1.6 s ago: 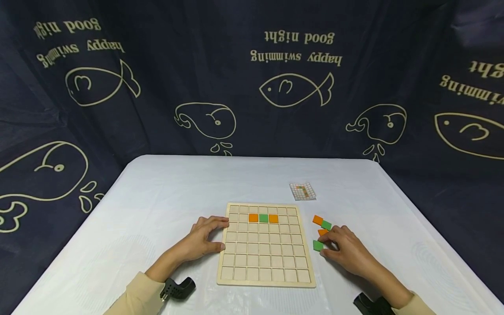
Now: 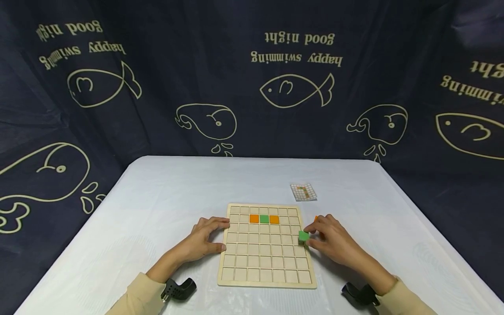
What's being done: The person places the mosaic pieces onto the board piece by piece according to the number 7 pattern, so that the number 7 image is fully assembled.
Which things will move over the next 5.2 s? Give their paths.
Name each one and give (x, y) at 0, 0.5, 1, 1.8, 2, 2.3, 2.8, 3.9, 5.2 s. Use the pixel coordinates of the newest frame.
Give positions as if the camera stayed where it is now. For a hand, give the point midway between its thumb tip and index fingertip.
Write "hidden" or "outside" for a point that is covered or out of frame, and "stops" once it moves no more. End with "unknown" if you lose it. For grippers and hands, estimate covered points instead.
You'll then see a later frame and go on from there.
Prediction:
green square mosaic tile: (303, 236) (294, 232) (284, 229) (278, 227) stops
right hand: (307, 239) (296, 235) (287, 231) (279, 228) (278, 228) (277, 229) (277, 231) (281, 227) (315, 230)

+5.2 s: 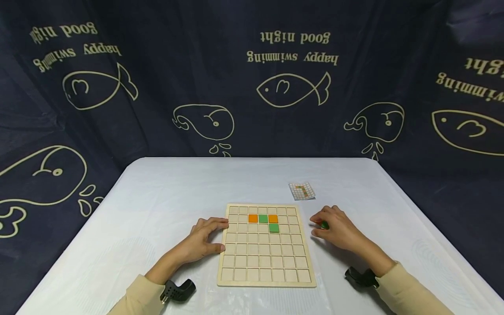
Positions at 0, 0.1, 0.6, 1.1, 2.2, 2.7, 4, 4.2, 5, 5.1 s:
orange square mosaic tile: hidden hidden (322, 232) (324, 234) (325, 235) (320, 233) (287, 228) (283, 227) (274, 232) (274, 233)
right hand: (314, 228) (316, 230) (320, 236) (326, 237) (329, 238) (324, 237) (289, 230) (285, 230) (276, 236) (276, 237)

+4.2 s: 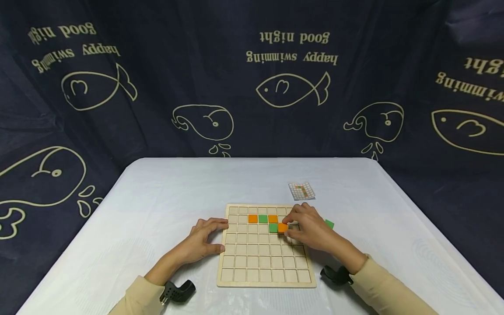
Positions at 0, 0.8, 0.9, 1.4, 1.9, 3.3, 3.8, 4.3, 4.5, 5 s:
orange square mosaic tile: (283, 227) (274, 233) (274, 234) (274, 236) stops
right hand: (285, 230) (276, 236) (276, 237) (276, 240) (276, 241) (300, 226) (312, 224) (320, 225) (323, 225) (329, 228)

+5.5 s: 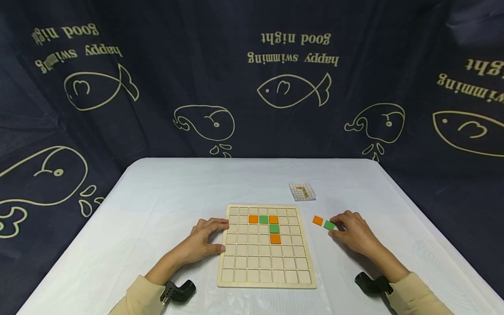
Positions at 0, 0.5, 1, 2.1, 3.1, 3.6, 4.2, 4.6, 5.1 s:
green square mosaic tile: (329, 226) (329, 226) (329, 225) (312, 227) (290, 240) (283, 246) (277, 250) stops
right hand: (332, 229) (334, 229) (335, 229) (318, 231) (295, 243) (287, 248) (281, 252) stops

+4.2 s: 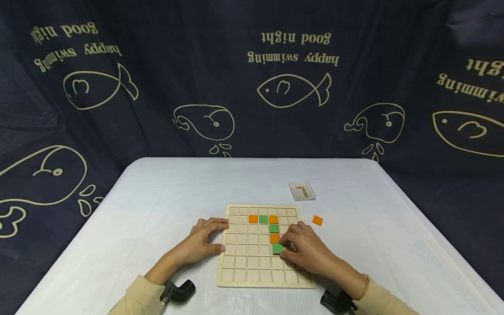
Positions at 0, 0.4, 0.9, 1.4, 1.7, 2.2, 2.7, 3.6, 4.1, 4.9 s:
right hand: (281, 252) (280, 253) (279, 253) (280, 249) (285, 243) (297, 231) (309, 221) (320, 220) (323, 222) (322, 223)

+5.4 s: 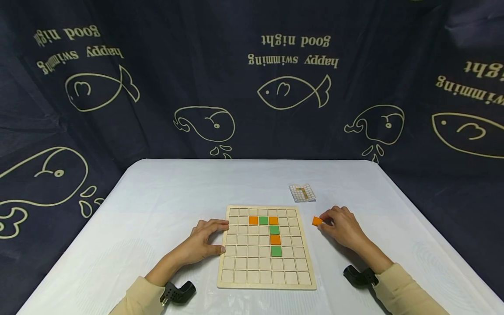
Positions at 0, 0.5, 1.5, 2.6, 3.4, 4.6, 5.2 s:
orange square mosaic tile: (317, 221) (313, 220) (302, 227) (288, 245) (280, 258) (277, 263) (278, 263)
right hand: (322, 224) (319, 223) (307, 229) (292, 248) (284, 260) stops

